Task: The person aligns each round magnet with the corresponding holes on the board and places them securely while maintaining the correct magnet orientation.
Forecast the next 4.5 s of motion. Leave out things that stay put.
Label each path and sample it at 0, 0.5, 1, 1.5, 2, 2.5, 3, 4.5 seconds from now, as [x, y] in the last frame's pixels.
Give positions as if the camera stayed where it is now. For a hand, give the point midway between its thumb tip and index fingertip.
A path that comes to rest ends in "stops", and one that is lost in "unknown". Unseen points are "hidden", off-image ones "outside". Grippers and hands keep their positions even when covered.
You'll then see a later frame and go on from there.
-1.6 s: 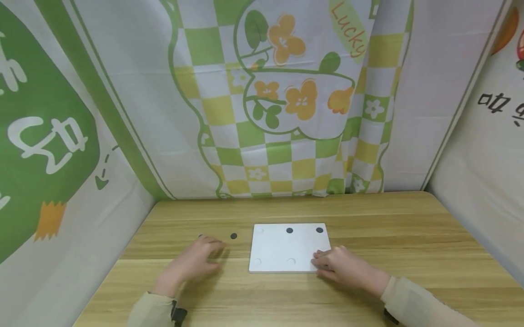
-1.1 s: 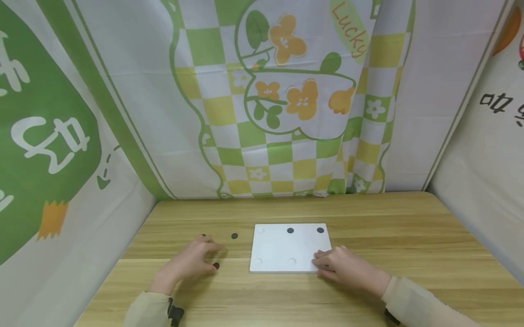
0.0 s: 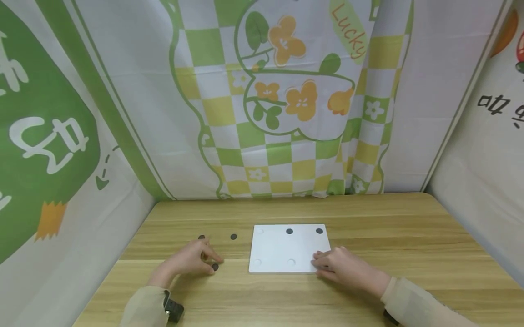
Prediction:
round black magnet: [215, 267] [215, 267] [216, 266] [215, 266] [215, 266] [216, 266] [216, 265] [230, 255]
left hand: [213, 263] [212, 263] [212, 264] [212, 264] [211, 263] [210, 264] [210, 264] [223, 254]

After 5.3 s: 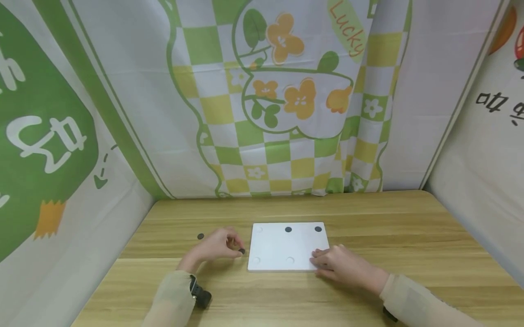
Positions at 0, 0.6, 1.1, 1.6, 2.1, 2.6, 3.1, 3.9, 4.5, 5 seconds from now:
round black magnet: [242, 251] [251, 249] [259, 248] [266, 247] [273, 248] [279, 250] [285, 250] [291, 256] stops
left hand: [236, 250] [244, 248] [253, 247] [258, 247] [265, 248] [271, 249] [277, 250] [282, 254] stops

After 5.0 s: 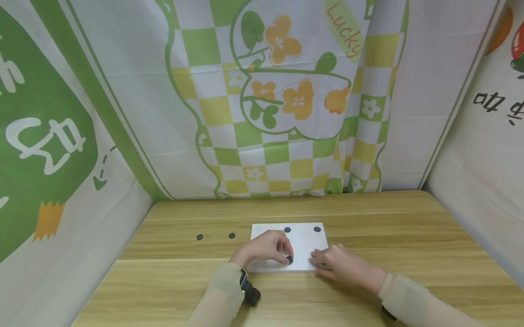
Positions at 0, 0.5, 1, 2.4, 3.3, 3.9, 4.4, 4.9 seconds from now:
left hand: [282, 257] [282, 258] [282, 258] [280, 257] [265, 250] [251, 247] [241, 245] [235, 242]

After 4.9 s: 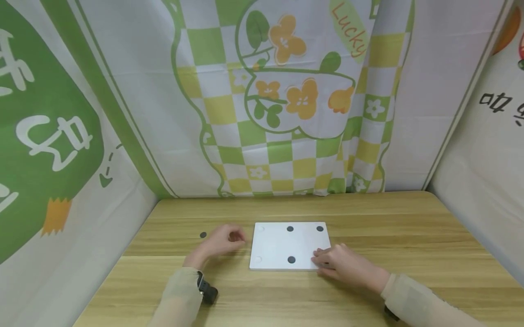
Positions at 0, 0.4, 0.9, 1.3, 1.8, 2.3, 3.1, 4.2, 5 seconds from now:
left hand: [238, 240] [233, 237] [231, 235] stops

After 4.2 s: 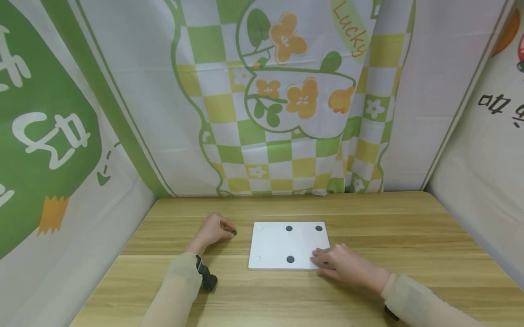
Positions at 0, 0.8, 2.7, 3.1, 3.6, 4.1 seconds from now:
round black magnet: [234, 233] [234, 233] [237, 232] [240, 233] [243, 235] [246, 237]
left hand: [229, 231] [228, 232] [232, 232] [234, 233] [237, 235] [241, 237]

